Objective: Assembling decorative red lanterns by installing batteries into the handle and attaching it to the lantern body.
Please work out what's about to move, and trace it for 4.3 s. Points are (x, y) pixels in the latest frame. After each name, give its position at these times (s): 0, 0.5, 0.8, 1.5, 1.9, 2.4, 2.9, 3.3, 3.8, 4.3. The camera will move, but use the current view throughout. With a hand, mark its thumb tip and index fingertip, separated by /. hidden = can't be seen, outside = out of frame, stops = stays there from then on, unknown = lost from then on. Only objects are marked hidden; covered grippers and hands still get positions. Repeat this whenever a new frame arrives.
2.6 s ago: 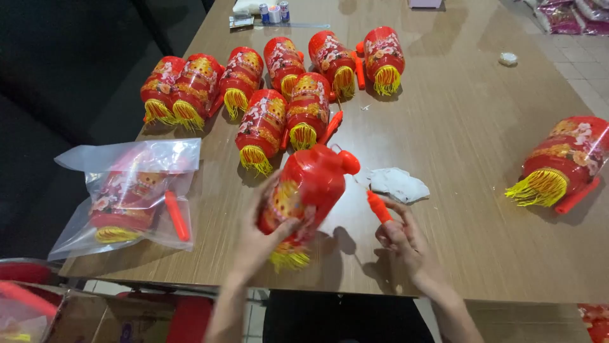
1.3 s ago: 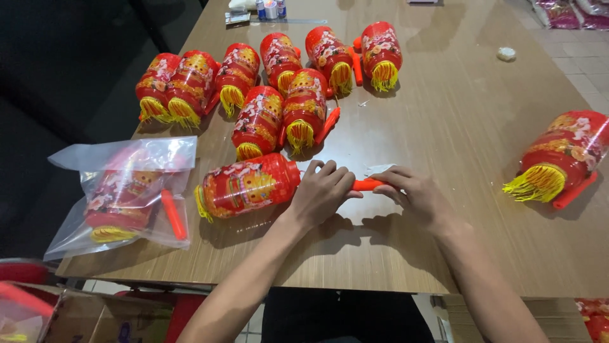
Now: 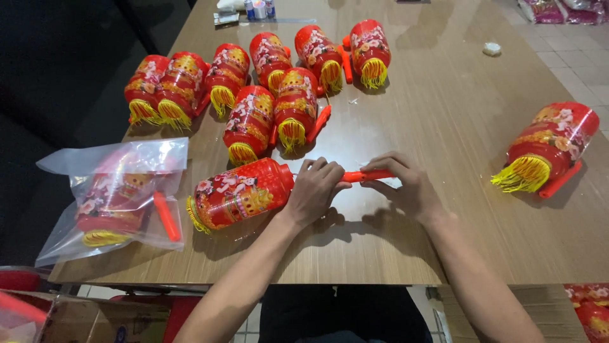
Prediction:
orange-red lantern handle: (366, 175) (364, 176) (363, 177) (363, 177) (381, 174) (363, 180) (330, 165) (334, 166) (339, 168) (346, 176)
blue and white battery: hidden hidden hidden hidden (357, 166) (396, 179) (395, 175) (378, 221) stops
blue and white battery: hidden hidden hidden hidden hidden hidden (368, 168) (388, 199) (400, 173) (391, 210)
left hand: (353, 186)/(341, 180) (350, 185)/(340, 179) (352, 185)/(339, 179) (349, 184)/(341, 180) (346, 177)/(340, 168) (359, 194)/(354, 164) (323, 167)/(316, 157) (329, 170)/(319, 159) (336, 170)/(328, 159) (343, 176)/(337, 163)
right hand: (363, 185)/(362, 167) (367, 186)/(369, 177) (370, 177)/(366, 170) (367, 183)/(374, 176) (370, 180)/(376, 165) (366, 185)/(376, 175) (370, 169)/(371, 164) (365, 206)/(369, 208) (404, 175)/(398, 165) (382, 214)/(382, 202)

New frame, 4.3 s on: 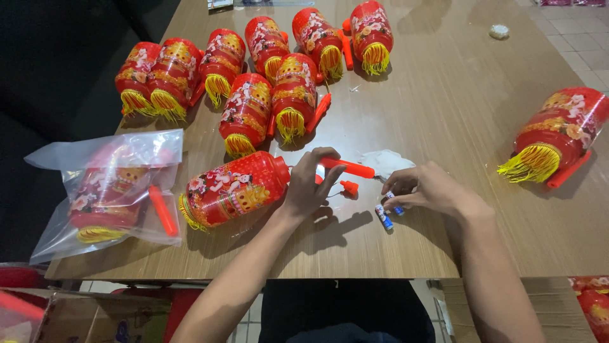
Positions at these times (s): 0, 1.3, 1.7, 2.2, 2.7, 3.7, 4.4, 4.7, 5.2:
red lantern with yellow tassel: (236, 189) (236, 189) (236, 189) (236, 189) (236, 189) (236, 189) (236, 189) (247, 195) (395, 163)
orange-red lantern handle: (347, 168) (392, 171) (381, 173) (379, 172) (377, 165) (374, 168) (379, 174) (386, 163) (438, 157)
blue and white battery: (394, 203) (379, 198) stops
left hand: (344, 168)/(337, 155) (351, 172)/(354, 156) (354, 179)/(359, 162) (351, 172)/(356, 158) (349, 168)/(353, 154) (349, 169)/(353, 157) (351, 178)/(354, 161) (266, 228)/(271, 150) (395, 156)/(359, 123)
right hand: (384, 207)/(385, 194) (375, 176)/(377, 158) (378, 180)/(377, 166) (368, 184)/(373, 151) (381, 178)/(382, 155) (391, 161)/(395, 177) (396, 166)/(404, 190) (410, 158)/(393, 163) (446, 185)/(438, 166)

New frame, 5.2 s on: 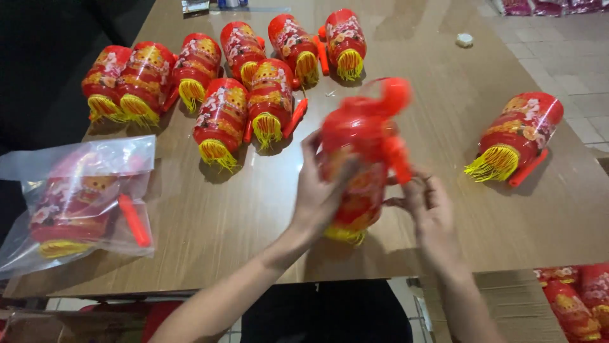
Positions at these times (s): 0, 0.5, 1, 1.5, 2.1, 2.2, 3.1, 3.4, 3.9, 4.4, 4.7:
red lantern with yellow tassel: (354, 167) (416, 89) (408, 77) (426, 87) stops
orange-red lantern handle: (398, 160) (437, 108) (420, 116) (443, 117) stops
red lantern with yellow tassel: (271, 96) (271, 96) (271, 96) (267, 84) (279, 103) (285, 110) (306, 136) (294, 121) (306, 137) (299, 134) (292, 133)
white wiping cloth: (357, 168) (357, 168) (357, 168) (357, 168) (359, 156) (357, 137) (321, 138) (297, 162) (332, 131) (332, 127) (310, 152)
left hand: (359, 159)/(328, 128) (438, 73)/(391, 74) (440, 75)/(395, 73) (302, 97)/(275, 67) (295, 130)/(258, 80) (294, 137)/(265, 89) (296, 147)/(297, 113) (270, 130)/(287, 135) (278, 153)/(298, 149) (292, 143)/(309, 135) (278, 142)/(301, 140)
right hand: (412, 186)/(405, 168) (431, 106)/(443, 107) (414, 129)/(421, 128) (359, 128)/(363, 122) (354, 141)/(356, 138) (364, 120)/(369, 119) (327, 205)/(307, 144) (309, 239)/(281, 181) (323, 196)/(315, 132) (332, 172)/(333, 112) (320, 210)/(300, 151)

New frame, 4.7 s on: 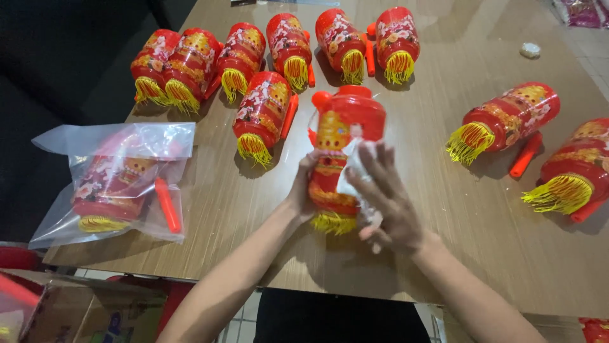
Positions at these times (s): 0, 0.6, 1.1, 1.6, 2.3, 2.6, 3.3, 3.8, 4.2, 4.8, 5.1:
red lantern with yellow tassel: (344, 154) (339, 147) (329, 146) (364, 177) (361, 164) (352, 148) (314, 142) (339, 146) (338, 148) (356, 174) (344, 159)
white wiping cloth: (356, 171) (358, 169) (355, 171) (408, 143) (407, 163) (384, 174) (352, 176) (357, 190) (369, 186) (397, 147) (382, 185)
left hand: (318, 153)/(342, 151) (305, 141)/(340, 142) (302, 141)/(327, 140) (350, 182)/(354, 139) (372, 194)/(354, 148) (368, 183)/(321, 124) (276, 133)/(318, 124) (297, 135)/(344, 136) (297, 136)/(352, 140) (325, 157)/(330, 119) (311, 152)/(316, 121)
right hand: (360, 238)/(343, 168) (351, 225)/(350, 172) (333, 235)/(352, 156) (401, 202)/(410, 125) (386, 184)/(406, 133) (364, 203)/(388, 144) (338, 228)/(347, 164) (331, 233)/(341, 196) (351, 238)/(367, 178) (379, 191)/(363, 149) (363, 201)/(358, 158)

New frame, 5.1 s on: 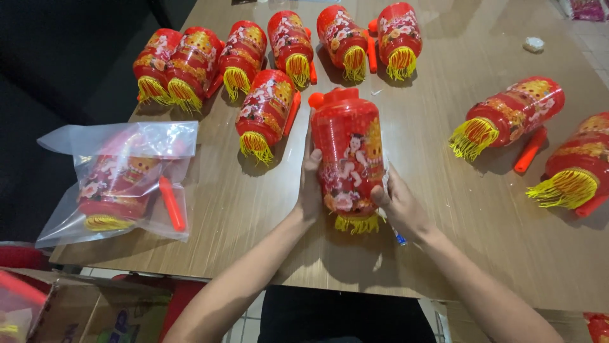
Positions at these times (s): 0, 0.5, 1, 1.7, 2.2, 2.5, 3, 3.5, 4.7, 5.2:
red lantern with yellow tassel: (348, 155) (362, 178) (336, 154) (355, 201) (357, 194) (359, 196) (364, 206) (361, 206) (345, 190) (321, 159)
white wiping cloth: (385, 181) (399, 136) (379, 185) (408, 114) (419, 127) (422, 131) (425, 149) (437, 145) (416, 158) (372, 180)
left hand: (315, 148)/(319, 117) (352, 158)/(355, 123) (313, 152)/(315, 118) (326, 179)/(343, 177) (327, 169)/(354, 163) (328, 169)/(358, 162) (337, 180)/(370, 171) (339, 184)/(369, 170) (331, 179)/(356, 166) (321, 190)/(334, 152)
right hand: (367, 196)/(362, 154) (378, 197)/(375, 134) (349, 189)/(350, 189) (453, 139)/(420, 123) (405, 156)/(424, 125) (412, 147)/(415, 125) (411, 148)/(409, 136) (419, 146)/(434, 132) (434, 130)/(418, 116) (365, 167)/(358, 143)

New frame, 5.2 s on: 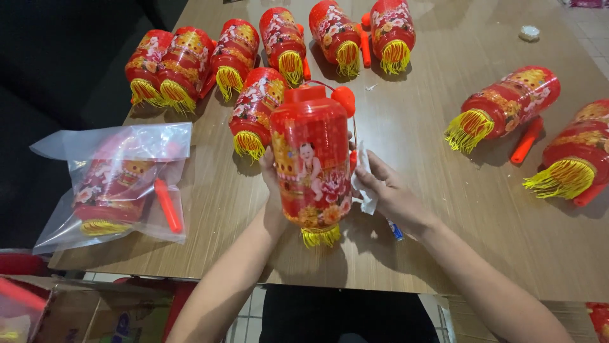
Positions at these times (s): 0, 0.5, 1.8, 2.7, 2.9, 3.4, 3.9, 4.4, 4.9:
red lantern with yellow tassel: (311, 160) (313, 183) (286, 161) stops
orange-red lantern handle: (353, 160) (420, 163) (382, 184) (384, 172) (379, 172) (375, 170) (378, 159) (363, 174) (371, 162)
white wiping cloth: (364, 179) (423, 153) (381, 166) (376, 148) (381, 146) (397, 151) (384, 154) (366, 179) (400, 145)
left hand: (312, 191)/(326, 152) (331, 194)/(324, 116) (400, 211)/(373, 160) (393, 198)/(347, 152) (387, 197)/(353, 163) (382, 192)/(360, 170) (386, 186)/(366, 173) (348, 150)/(343, 142) (367, 155)/(359, 144)
right hand: (356, 166)/(349, 142) (426, 129)/(396, 123) (375, 158)/(370, 149) (402, 135)/(374, 137) (389, 146)/(376, 137) (402, 134)/(394, 127) (386, 144)/(379, 139) (364, 172)/(354, 176) (396, 150)/(404, 136)

